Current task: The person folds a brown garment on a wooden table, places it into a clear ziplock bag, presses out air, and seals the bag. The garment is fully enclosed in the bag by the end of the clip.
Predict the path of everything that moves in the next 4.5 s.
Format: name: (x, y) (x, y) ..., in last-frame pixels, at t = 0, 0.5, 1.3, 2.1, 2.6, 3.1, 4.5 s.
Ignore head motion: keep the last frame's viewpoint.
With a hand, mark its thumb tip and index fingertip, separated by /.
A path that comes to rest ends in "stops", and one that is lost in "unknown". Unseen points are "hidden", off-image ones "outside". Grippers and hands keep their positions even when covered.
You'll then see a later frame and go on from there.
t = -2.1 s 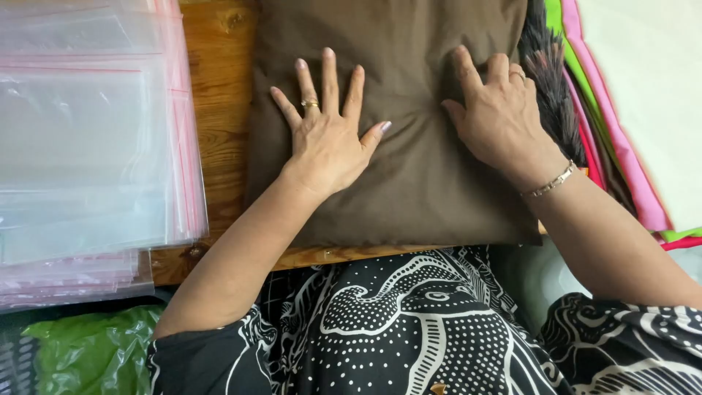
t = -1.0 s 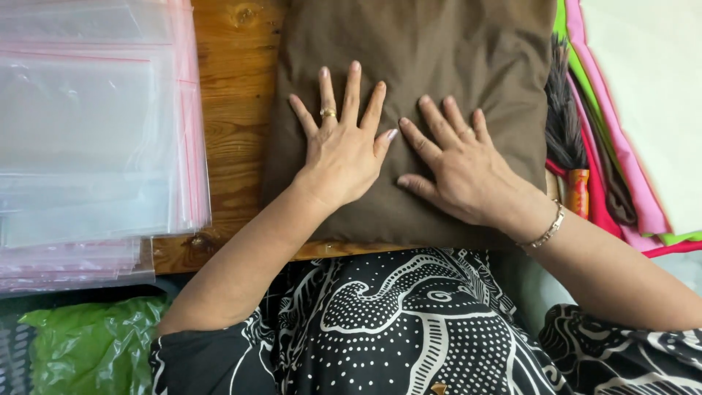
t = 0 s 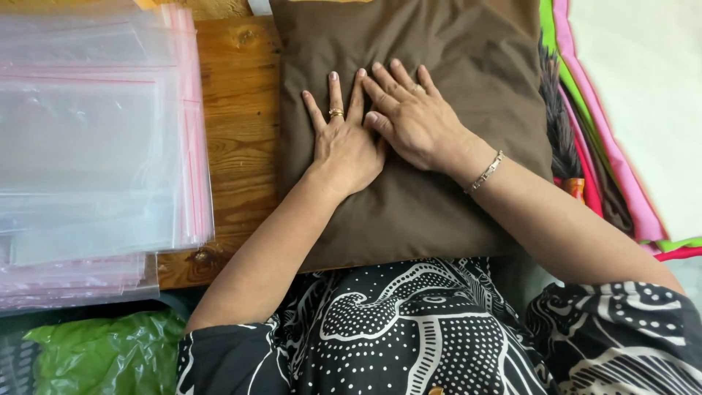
brown fabric cushion: (411, 126) (412, 125) (410, 128) (413, 122) (407, 129) (394, 130) (394, 130)
clear ziplock bag: hidden hidden hidden hidden hidden (63, 172) (40, 179)
left hand: (387, 128)/(381, 84) (392, 131)/(386, 83) (382, 121)/(366, 75) (384, 121)/(364, 77) (322, 105)/(308, 111) (168, 122)/(104, 114) (179, 112)/(186, 116)
right hand: (370, 117)/(363, 75) (379, 138)/(394, 83) (430, 139)/(445, 89) (427, 122)/(443, 74) (385, 158)/(408, 102) (324, 178)/(300, 132) (156, 87)/(155, 92)

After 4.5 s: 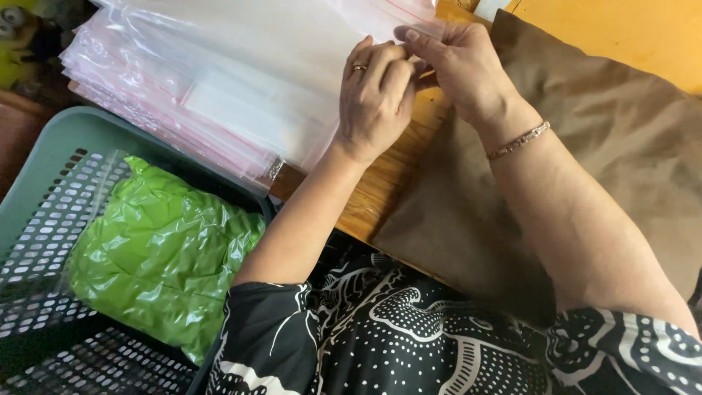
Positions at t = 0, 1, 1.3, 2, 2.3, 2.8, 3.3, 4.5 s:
clear ziplock bag: (274, 55) (292, 53) (278, 48) (341, 87) (395, 111) (454, 136) (473, 148) (500, 158)
left hand: (407, 66)/(414, 72) (356, 74)/(331, 46) (416, 112)/(380, 77) (470, 119)/(506, 125) (562, 237)/(584, 226) (509, 131)/(465, 151) (449, 62)/(395, 57) (572, 205)/(574, 162)
right hand: (406, 35)/(396, 38) (395, 58)/(401, 79) (379, 10)/(339, 39) (490, 126)/(487, 83) (566, 119)/(545, 109) (595, 108)/(577, 90) (609, 110)/(603, 94) (574, 162)/(595, 185)

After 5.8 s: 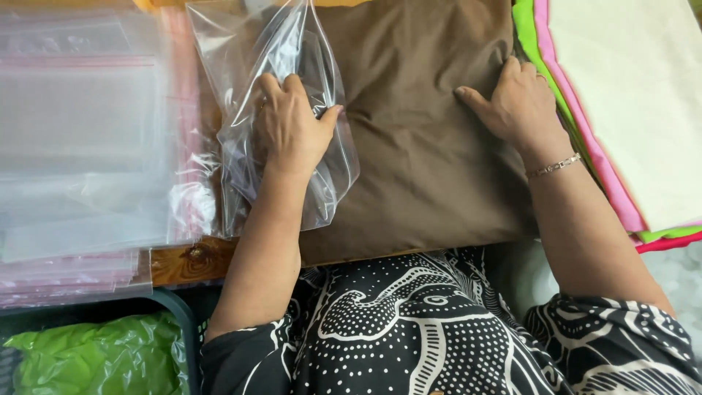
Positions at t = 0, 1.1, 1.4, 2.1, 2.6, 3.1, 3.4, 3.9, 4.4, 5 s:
brown fabric cushion: (411, 126) (426, 105) (427, 135) (495, 90) (458, 122) (476, 123) (460, 119) (452, 113) (445, 97) (424, 108)
clear ziplock bag: (280, 115) (266, 127) (254, 131) (274, 128) (292, 129) (300, 124) (309, 121) (303, 117) (311, 115) (305, 110)
left hand: (340, 110)/(299, 93) (351, 142)/(288, 92) (347, 131)/(309, 96) (322, 118)/(313, 69) (334, 88)/(308, 70) (332, 89)/(336, 57) (406, 125)/(403, 63) (437, 123)/(412, 55) (383, 86)/(381, 60) (376, 73)/(351, 28)
right hand: (460, 90)/(508, 74) (439, 21)/(447, 3) (423, 157)/(425, 144) (575, 69)/(564, 22) (523, 115)/(469, 52) (438, 119)/(391, 97) (429, 98)/(416, 78) (429, 100)/(428, 104) (444, 69)/(424, 60) (478, 156)/(494, 24)

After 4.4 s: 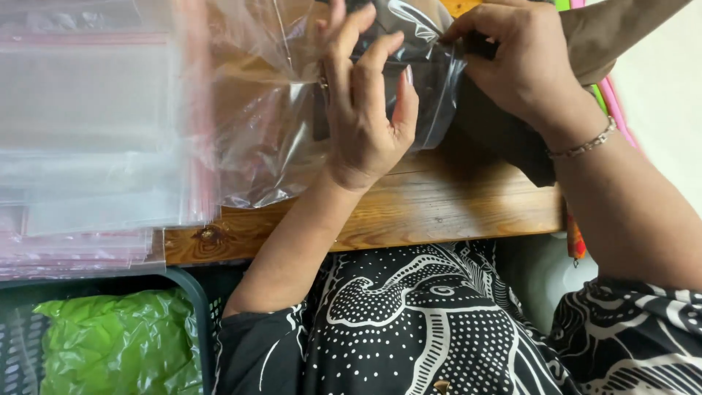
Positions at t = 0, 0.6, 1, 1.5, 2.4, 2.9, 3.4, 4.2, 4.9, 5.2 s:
brown fabric cushion: (466, 82) (443, 93) (433, 96) (422, 84) (391, 102) (537, 72) (487, 89) (418, 77) (397, 92) (389, 77)
clear ziplock bag: (324, 99) (318, 93) (313, 90) (304, 95) (347, 96) (458, 43) (415, 52) (338, 63) (316, 63) (325, 64)
left hand: (400, 69)/(399, 40) (393, 55)/(369, 5) (401, 52)/outside (425, 53)/outside (487, 55)/(481, 58) (595, 98)/(532, 74) (455, 102)/(447, 113) (428, 43)/outside (403, 45)/outside (452, 45)/outside
right hand: (467, 51)/(446, 41) (498, 146)/(526, 1) (440, 128)/(463, 27) (496, 118)/(473, 86) (474, 112)/(509, 52) (599, 52)/(582, 37) (554, 83)/(563, 46) (532, 111)/(517, 55) (464, 223)/(471, 79) (508, 125)/(480, 90)

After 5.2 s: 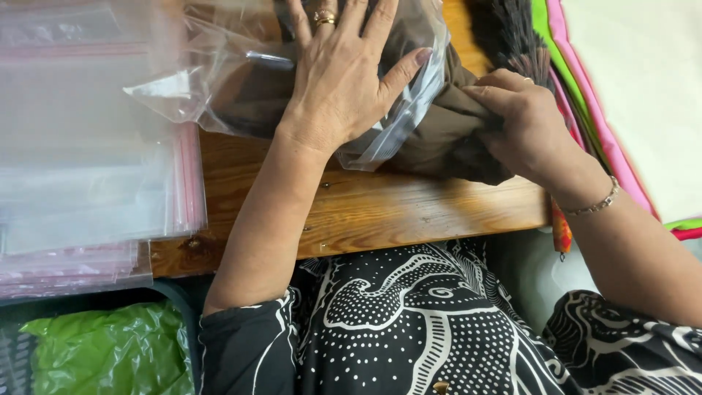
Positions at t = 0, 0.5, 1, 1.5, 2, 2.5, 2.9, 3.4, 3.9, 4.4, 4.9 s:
brown fabric cushion: (367, 82) (350, 88) (423, 61) (362, 74) (398, 77) (362, 83) (356, 84) (322, 92) (352, 94) (340, 98) (333, 100)
clear ziplock bag: (302, 71) (308, 81) (364, 56) (352, 68) (360, 88) (345, 88) (339, 89) (328, 97) (368, 100) (362, 102) (360, 98)
left hand: (426, 49)/outside (492, 63)/(460, 61) (500, 104)/(426, 75) (458, 141)/(468, 148) (425, 53)/outside (479, 112)/(431, 29) (480, 117)/(447, 31) (520, 153)/(494, 59) (478, 131)/(439, 53) (433, 119)/(383, 45) (469, 105)/(423, 34)
right hand: (488, 125)/(459, 92) (472, 117)/(481, 89) (546, 72)/(566, 9) (461, 72)/(484, 48) (503, 77)/(501, 54) (477, 120)/(459, 46) (491, 64)/(471, 67) (482, 86)/(462, 63) (463, 103)/(446, 62) (483, 68)/(488, 79) (466, 102)/(432, 81)

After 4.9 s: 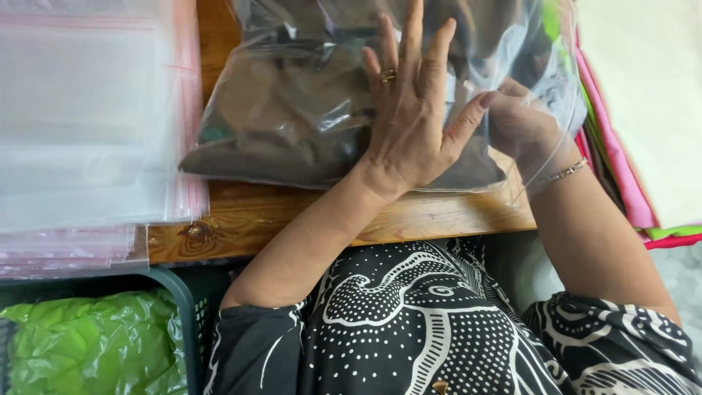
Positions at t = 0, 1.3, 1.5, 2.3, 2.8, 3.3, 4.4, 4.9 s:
brown fabric cushion: (351, 88) (354, 84) (347, 80) (332, 100) (315, 93) (313, 94) (322, 92) (343, 82)
clear ziplock bag: (378, 88) (370, 85) (363, 82) (348, 102) (336, 95) (334, 95) (343, 92) (359, 83)
left hand: (491, 99)/(450, 24) (405, 109)/(363, 42) (398, 105)/(349, 36) (480, 147)/(468, 63) (467, 131)/(445, 56) (466, 127)/(443, 53) (444, 88)/(437, 46) (381, 97)/(331, 53)
right hand: (487, 97)/(450, 74) (463, 155)/(465, 147) (481, 139)/(470, 139) (577, 41)/(505, 53) (497, 6)/outside (469, 33)/(476, 20) (476, 40)/(482, 33) (433, 99)/(466, 24)

